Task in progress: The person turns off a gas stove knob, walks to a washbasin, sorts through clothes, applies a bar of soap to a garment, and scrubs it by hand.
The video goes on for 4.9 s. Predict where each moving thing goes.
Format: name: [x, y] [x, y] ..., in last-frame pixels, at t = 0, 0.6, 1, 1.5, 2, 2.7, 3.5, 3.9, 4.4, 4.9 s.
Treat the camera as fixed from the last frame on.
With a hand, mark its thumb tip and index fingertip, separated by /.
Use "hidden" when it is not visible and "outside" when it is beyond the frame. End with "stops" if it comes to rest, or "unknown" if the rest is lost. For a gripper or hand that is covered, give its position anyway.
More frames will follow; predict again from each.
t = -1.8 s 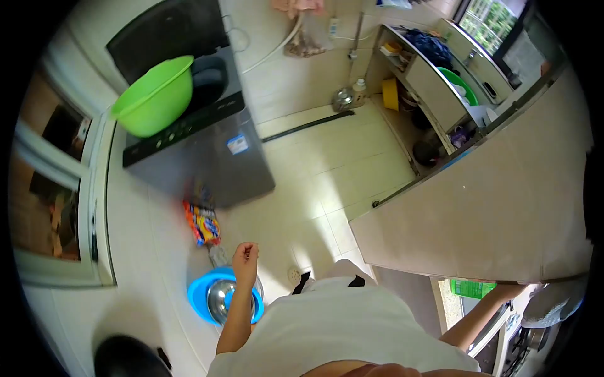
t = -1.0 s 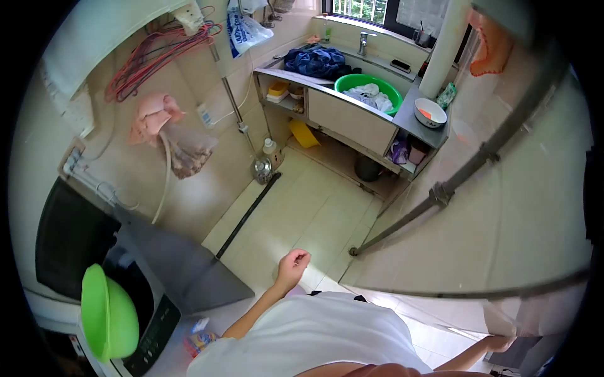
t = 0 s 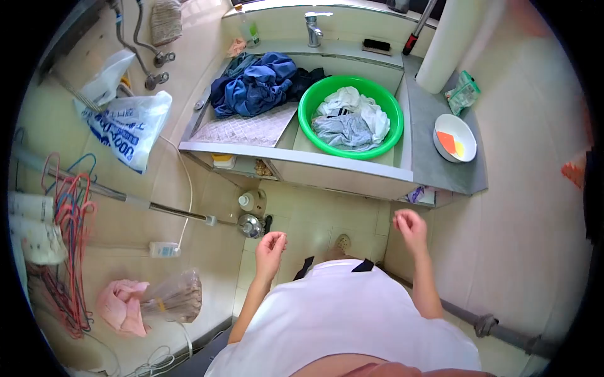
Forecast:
beige and black garment: hidden hidden hidden hidden [317, 94] [335, 110] [335, 93] [330, 114] [327, 119] [327, 119]
white garment: [354, 104] [354, 104] [347, 107] [346, 118] [376, 128] [373, 121] stops
gray garment with black stripes: [342, 130] [342, 130] [342, 130] [342, 130] [342, 130] [357, 112] [356, 96] [350, 125] stops
left hand: [282, 234]/[284, 234] [234, 168]/[237, 167] [248, 137]/[251, 136] [333, 104]/[324, 97] [367, 126]/[372, 117] [333, 120]/[329, 118] [336, 105]/[334, 93] [346, 126]/[340, 113] [274, 75]/[262, 63] [256, 107]/[253, 97]
right hand: [398, 219]/[396, 216] [354, 110]/[362, 93] [340, 123]/[342, 121] [350, 135]/[350, 134] [355, 88]/[354, 83] [361, 125]/[365, 117] [370, 102]/[374, 97] [351, 116]/[360, 114] [354, 116]/[362, 116] [356, 121]/[362, 116]

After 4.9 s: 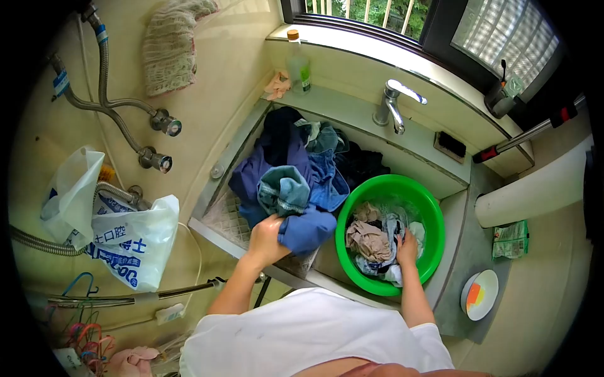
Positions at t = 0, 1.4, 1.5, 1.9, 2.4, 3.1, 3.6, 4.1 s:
bundle of dark blue clothes: [291, 184] [288, 190] [283, 185] [276, 189] [302, 201] [301, 204] [360, 238] [361, 237]
left hand: [295, 240]/[293, 223] [293, 171]/[286, 158] [255, 163]/[246, 150] [266, 203]/[256, 191] [312, 192]/[306, 175] [307, 213]/[299, 202] [386, 310]/[389, 281] [345, 297]/[362, 274]

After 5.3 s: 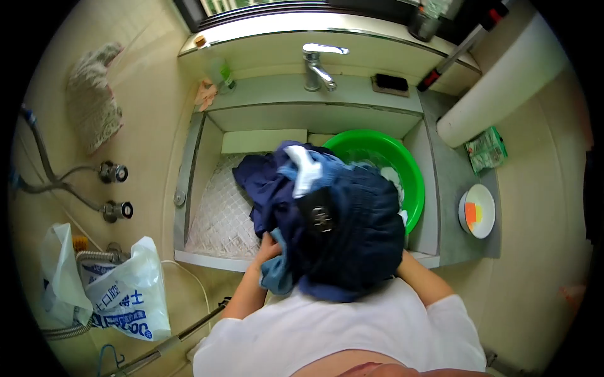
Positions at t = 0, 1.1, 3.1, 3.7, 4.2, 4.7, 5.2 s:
green plastic basin: [376, 179] [376, 179] [376, 179] [376, 179] [361, 190] [346, 191] [344, 189]
bundle of dark blue clothes: [323, 219] [288, 210] [429, 144] [431, 148] [427, 148] [415, 150] [402, 148]
left hand: [287, 235]/[290, 222] [231, 217]/[219, 196] [447, 181]/[453, 164] [359, 144]/[355, 139] [322, 161]/[311, 161] [304, 174]/[294, 173] [303, 176]/[292, 174]
right hand: [362, 222]/[358, 210] [325, 217]/[317, 204] [437, 159]/[449, 132] [453, 165]/[457, 146] [452, 162]/[457, 144] [443, 160]/[440, 143] [405, 154]/[403, 151]

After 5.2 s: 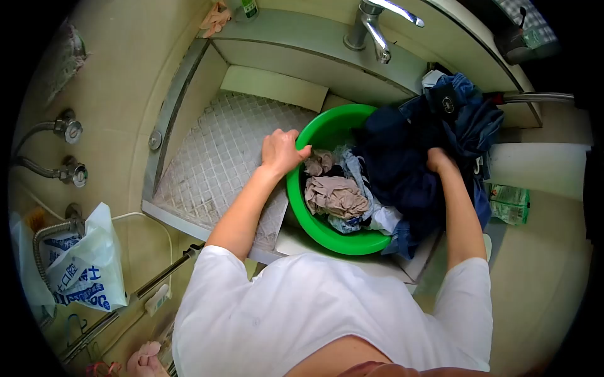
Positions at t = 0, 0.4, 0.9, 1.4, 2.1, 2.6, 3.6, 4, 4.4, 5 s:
beige and black garment: [334, 195] [334, 195] [343, 188] [336, 163] [346, 186] [325, 201] [327, 157] [327, 164] [342, 160] [334, 157]
left hand: [307, 148]/[295, 141] [307, 152]/[293, 143] [335, 204]/[340, 187] [349, 205]/[349, 172] [318, 170]/[341, 166] [345, 217]/[353, 199] [327, 174]/[315, 160] [311, 152]/[332, 158] [326, 162]/[339, 162] [323, 157]/[313, 153]
right hand: [430, 163]/[429, 158] [420, 155]/[422, 150] [397, 212]/[400, 200] [383, 219]/[387, 198] [364, 222]/[367, 193] [315, 218]/[322, 207] [331, 157]/[339, 141] [319, 186]/[320, 173] [334, 141]/[346, 137] [334, 151]/[337, 138]

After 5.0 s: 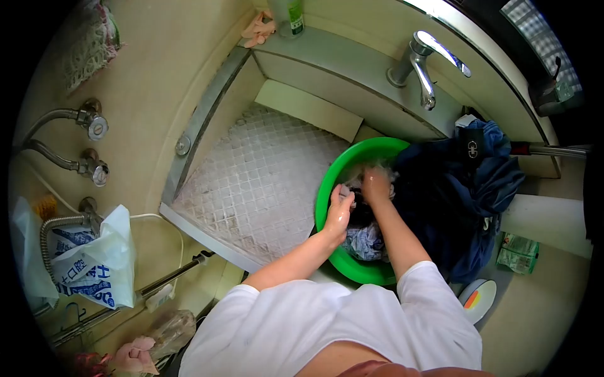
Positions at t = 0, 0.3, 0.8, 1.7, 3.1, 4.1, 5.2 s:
beige and black garment: [359, 188] [360, 193] [405, 230] [381, 238] [368, 215] [398, 267] [365, 238]
left hand: [352, 192]/[341, 184] [362, 201]/[346, 185] [325, 178]/[313, 151] [338, 204]/[336, 196] [353, 201]/[352, 199] [369, 229]/[381, 227] [298, 177]/[313, 181]
right hand: [360, 183]/[365, 171] [368, 196]/[374, 183] [508, 240]/[507, 232] [454, 266]/[456, 266] [386, 250]/[397, 243] [377, 270]/[401, 245] [424, 241]/[416, 234]

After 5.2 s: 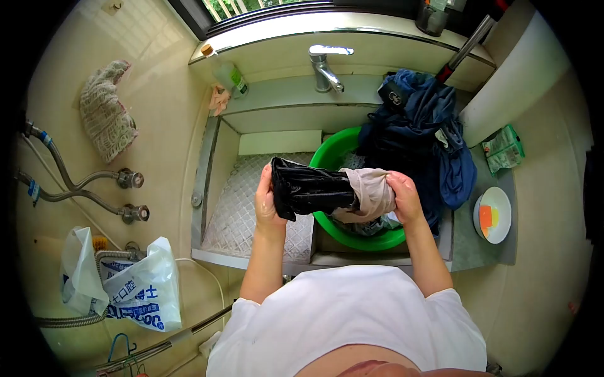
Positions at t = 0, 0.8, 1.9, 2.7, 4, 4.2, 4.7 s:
beige and black garment: [335, 190] [355, 183] [339, 190] [329, 191] [337, 165] [349, 170] [352, 165]
left hand: [270, 168]/[278, 165] [347, 194]/[348, 174] [277, 173]/[292, 168] [272, 152]/[284, 148] [281, 148]/[283, 141] [338, 192]/[333, 183] [324, 181]/[331, 176]
right hand: [387, 176]/[378, 175] [374, 172]/[367, 162] [395, 149]/[387, 146] [371, 186]/[372, 177] [400, 140]/[389, 137] [391, 141]/[379, 136] [406, 134]/[394, 124]

